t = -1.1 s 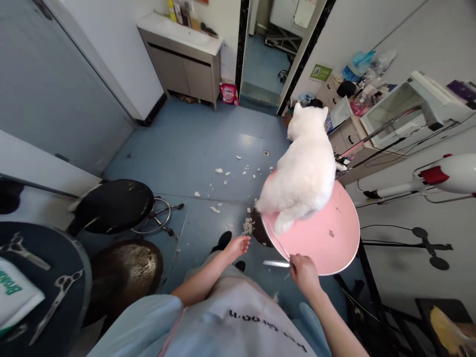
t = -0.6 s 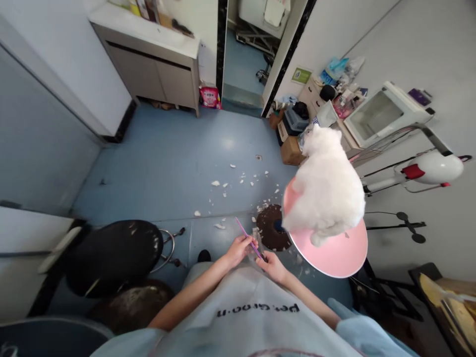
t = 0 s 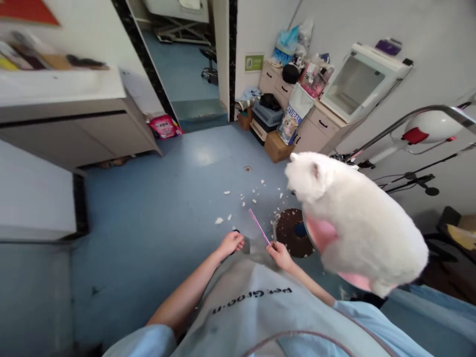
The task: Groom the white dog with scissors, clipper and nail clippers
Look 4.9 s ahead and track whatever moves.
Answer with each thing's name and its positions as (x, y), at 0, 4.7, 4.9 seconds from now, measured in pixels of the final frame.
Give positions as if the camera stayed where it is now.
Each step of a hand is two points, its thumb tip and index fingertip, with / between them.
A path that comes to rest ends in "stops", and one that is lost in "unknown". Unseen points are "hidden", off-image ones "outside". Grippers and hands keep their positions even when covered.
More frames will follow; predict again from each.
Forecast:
purple grooming comb: (260, 227) (301, 167) (299, 193)
steel grooming scissors: (274, 239) (282, 179) (281, 177)
fluffy white dog: (357, 220) hidden (357, 192)
right hand: (265, 245)/(271, 252) (285, 177)/(285, 173) (286, 198)/(283, 199)

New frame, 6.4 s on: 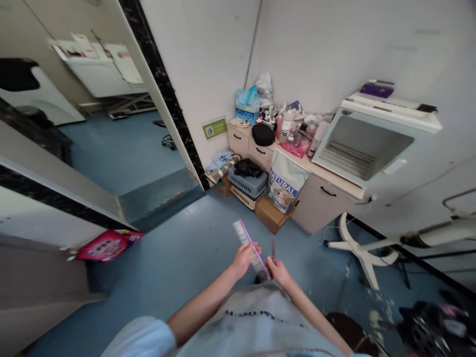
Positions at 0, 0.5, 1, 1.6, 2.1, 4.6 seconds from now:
purple grooming comb: (250, 247) (219, 218) (243, 164) (258, 141) (252, 136) hidden
steel grooming scissors: (273, 252) (297, 157) (297, 157) (298, 157) (298, 157) hidden
left hand: (254, 244)/(255, 246) (222, 220)/(220, 220) (244, 167)/(245, 169) (260, 139)/(261, 147) (253, 134)/(254, 142) unknown
right hand: (266, 254)/(268, 269) (301, 164)/(300, 167) unknown

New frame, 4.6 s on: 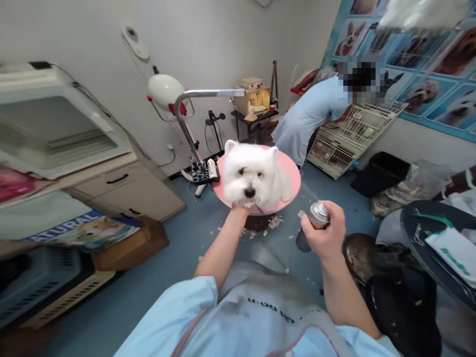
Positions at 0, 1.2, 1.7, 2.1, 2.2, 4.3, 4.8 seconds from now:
purple grooming comb: (257, 209) hidden (276, 210) (274, 214) (274, 214) (131, 304) (89, 335)
silver spray can: (312, 226) (272, 209) (323, 214) (343, 220) (336, 224) (191, 242) (89, 179)
fluffy white dog: (254, 178) hidden (258, 178) (258, 179) (258, 179) (263, 187) (263, 187)
right hand: (309, 217)/(328, 207) (262, 214)/(252, 200) (309, 202)/(331, 182) (319, 197)/(333, 167) (316, 197)/(327, 165) (182, 246)/(182, 232) (76, 176)/(78, 169)

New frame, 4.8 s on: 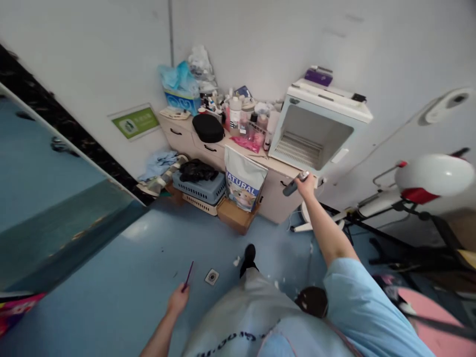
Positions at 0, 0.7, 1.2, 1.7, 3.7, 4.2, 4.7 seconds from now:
purple grooming comb: (187, 278) (247, 190) (294, 352) outside hidden hidden hidden
silver spray can: (295, 184) (292, 156) stops
left hand: (186, 284)/(188, 290) (250, 194)/(253, 195) (255, 261)/(254, 269) outside unknown
right hand: (296, 180)/(301, 175) (256, 192)/(256, 196) (279, 341)/(273, 344) outside unknown

